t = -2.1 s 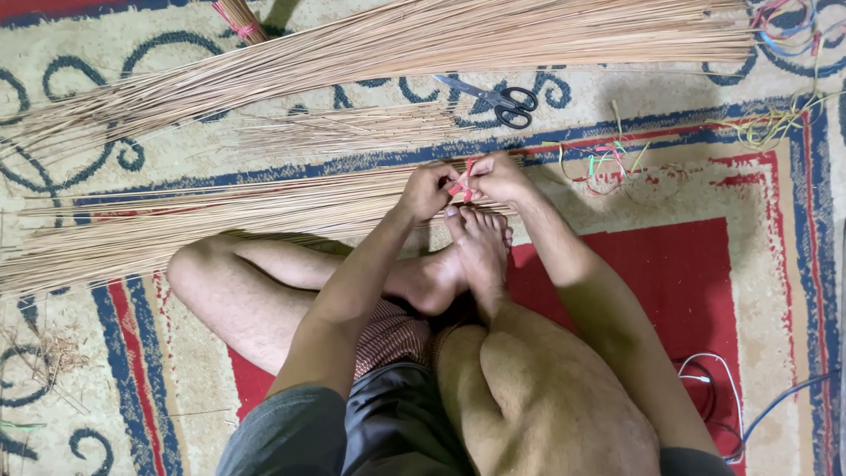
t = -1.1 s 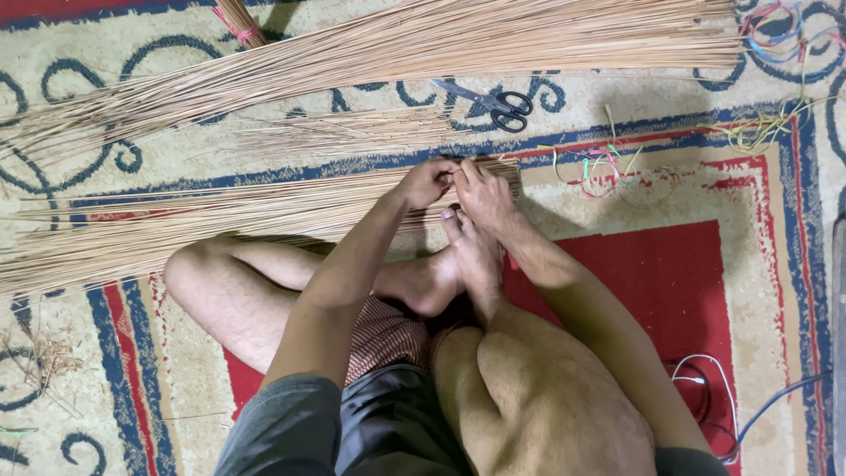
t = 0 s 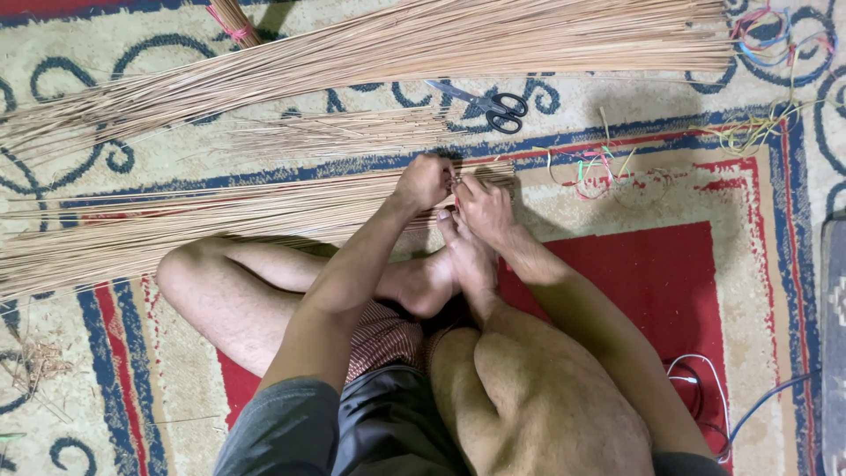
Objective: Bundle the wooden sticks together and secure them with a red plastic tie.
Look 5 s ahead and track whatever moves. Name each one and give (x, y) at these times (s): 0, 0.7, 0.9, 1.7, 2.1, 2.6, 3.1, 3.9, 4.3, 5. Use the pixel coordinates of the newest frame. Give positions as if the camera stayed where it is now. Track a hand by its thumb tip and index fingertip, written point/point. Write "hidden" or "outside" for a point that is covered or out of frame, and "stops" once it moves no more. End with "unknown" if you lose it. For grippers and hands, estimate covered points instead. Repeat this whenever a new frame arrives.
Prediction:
red plastic tie: (455, 186) (457, 200) (457, 205) (456, 177) (455, 175) (458, 179) (453, 174) (464, 191) stops
left hand: (448, 181)/(450, 180) (438, 182)/(432, 159) (449, 191)/(436, 196) (457, 164)/(454, 169) (452, 165)/(451, 169) (455, 167)/(454, 169) (451, 168)/(450, 168) (463, 193)/(463, 193) (455, 200)/(457, 199) (460, 202)/(471, 177)
right hand: (456, 194)/(463, 197) (474, 224)/(466, 200) (475, 197)/(470, 209) (458, 196)/(460, 202) (459, 203)/(462, 208) (458, 203)/(467, 207) (459, 195)/(455, 189) (461, 193)/(457, 193) (466, 198)/(460, 195) (462, 202)/(460, 194)

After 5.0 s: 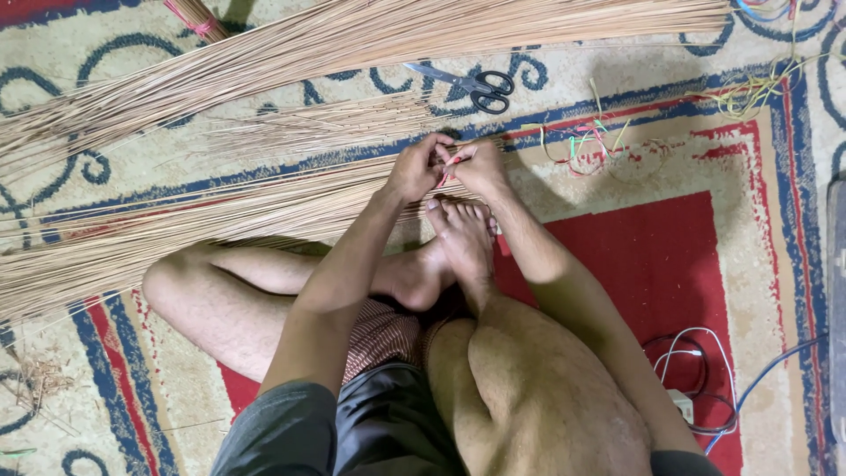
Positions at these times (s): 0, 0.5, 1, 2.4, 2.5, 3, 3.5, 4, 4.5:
left hand: (445, 171)/(454, 144) (448, 171)/(455, 145) (447, 166)/(454, 138) (451, 162)/(467, 133) (452, 161)/(468, 135) (450, 163)/(465, 131) (458, 167)/(459, 139) (450, 158)/(453, 138) (455, 163)/(465, 140)
right hand: (447, 171)/(445, 163) (449, 171)/(447, 167) (458, 169)/(461, 164) (458, 163)/(466, 168) (458, 161)/(469, 166) (462, 163)/(466, 159) (465, 166)/(463, 167) (461, 167)/(463, 157) (459, 160)/(467, 160)

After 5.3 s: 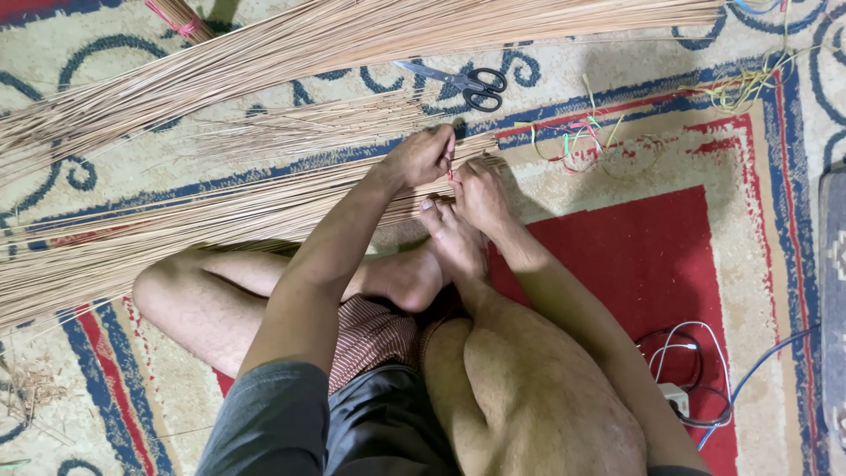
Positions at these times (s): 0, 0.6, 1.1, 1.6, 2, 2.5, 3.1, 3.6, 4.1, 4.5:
bundle of thin wooden sticks: (246, 216) (246, 216) (248, 217) (243, 219) (222, 205) (210, 217) (212, 219) (199, 222) (204, 230) (216, 219)
red plastic tie: (451, 171) (446, 175) (451, 179) (455, 171) (453, 176) (433, 184) (432, 183) (411, 179) (413, 178) (420, 170)
left hand: (447, 163)/(449, 148) (442, 168)/(444, 148) (439, 208)/(424, 180) (435, 200)/(423, 190) (426, 201)/(414, 193) (405, 204)/(395, 193) (408, 202)/(398, 190) (387, 201)/(377, 193) (391, 210)/(375, 206) (403, 214)/(394, 175)
right hand: (449, 182)/(458, 184) (452, 186)/(461, 182) (473, 186)/(472, 160) (473, 181)/(476, 167) (464, 188)/(461, 171) (521, 83)/(467, 100) (484, 90)/(456, 114) (558, 75)/(507, 89) (525, 93)/(483, 89) (442, 185)/(441, 170)

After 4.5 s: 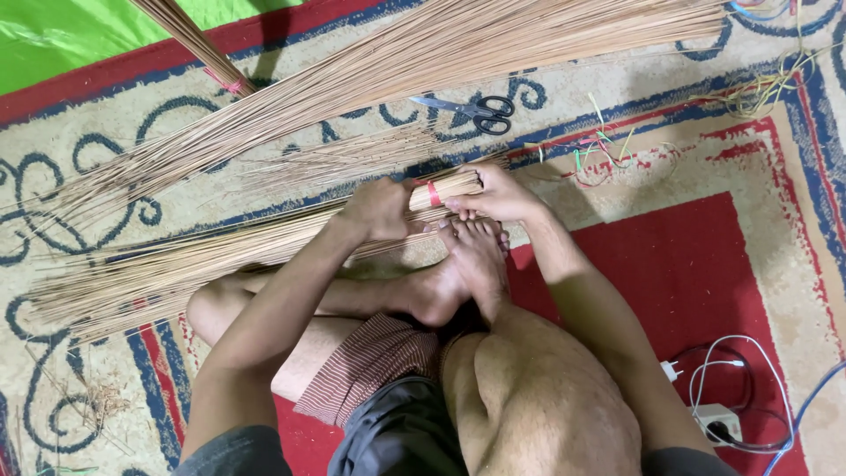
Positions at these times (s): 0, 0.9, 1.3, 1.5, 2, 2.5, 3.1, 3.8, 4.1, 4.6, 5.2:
bundle of thin wooden sticks: (251, 247) (247, 248) (242, 253) (248, 248) (253, 251) (238, 262) (251, 242) (248, 252) (247, 253) (245, 245) (248, 264)
red plastic tie: (432, 193) (445, 195) (434, 206) (441, 210) (452, 212) (430, 207) (439, 198) (445, 211) (440, 214) (437, 210) (440, 204)
left hand: (419, 236)/(410, 200) (429, 224)/(415, 218) (417, 234)/(399, 228) (421, 237)/(407, 229) (435, 240)/(416, 232) (419, 234)/(392, 240) (429, 233)/(411, 207) (406, 233)/(403, 233) (416, 240)/(407, 233) (409, 236)/(399, 226) (431, 240)/(404, 246)
right hand: (452, 205)/(449, 192) (547, 99)/(492, 108) (582, 81)/(523, 85) (528, 101)/(478, 116) (492, 114)/(450, 133) (548, 105)/(497, 116) (461, 216)/(465, 199) (538, 103)/(479, 115) (534, 99)/(479, 110) (554, 94)/(506, 103) (463, 206)/(455, 190)

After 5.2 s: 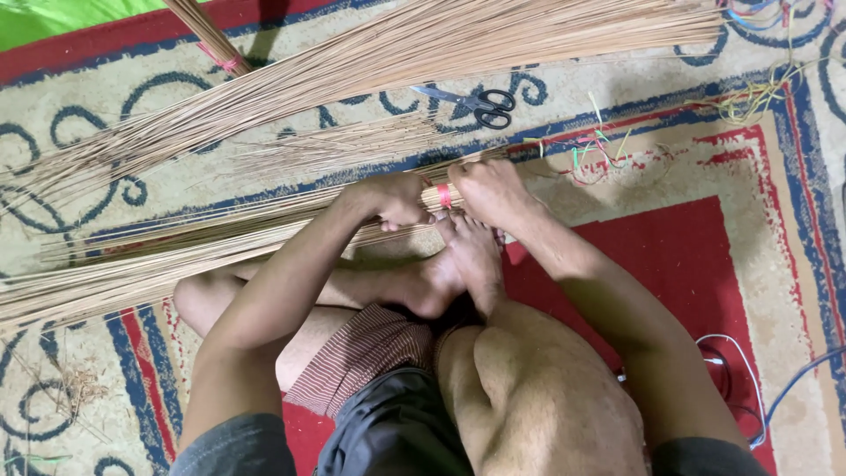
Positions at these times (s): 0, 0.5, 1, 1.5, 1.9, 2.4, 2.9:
bundle of thin wooden sticks: (246, 247) (249, 231) (250, 245) (237, 240) (233, 243) (233, 247) (225, 243)
red plastic tie: (444, 196) (452, 194) (455, 203) (430, 214) (426, 215) (431, 201) (407, 211)
left hand: (435, 230)/(408, 236) (421, 218)/(411, 208) (431, 223)/(412, 229) (405, 234)/(390, 235) (398, 234)/(385, 233) (399, 225)/(394, 219) (400, 235)/(379, 228)
right hand: (466, 199)/(459, 182) (468, 208)/(466, 194) (510, 112)/(449, 125) (550, 96)/(492, 96) (564, 90)/(510, 91) (607, 71)/(547, 65) (601, 65)/(540, 63)

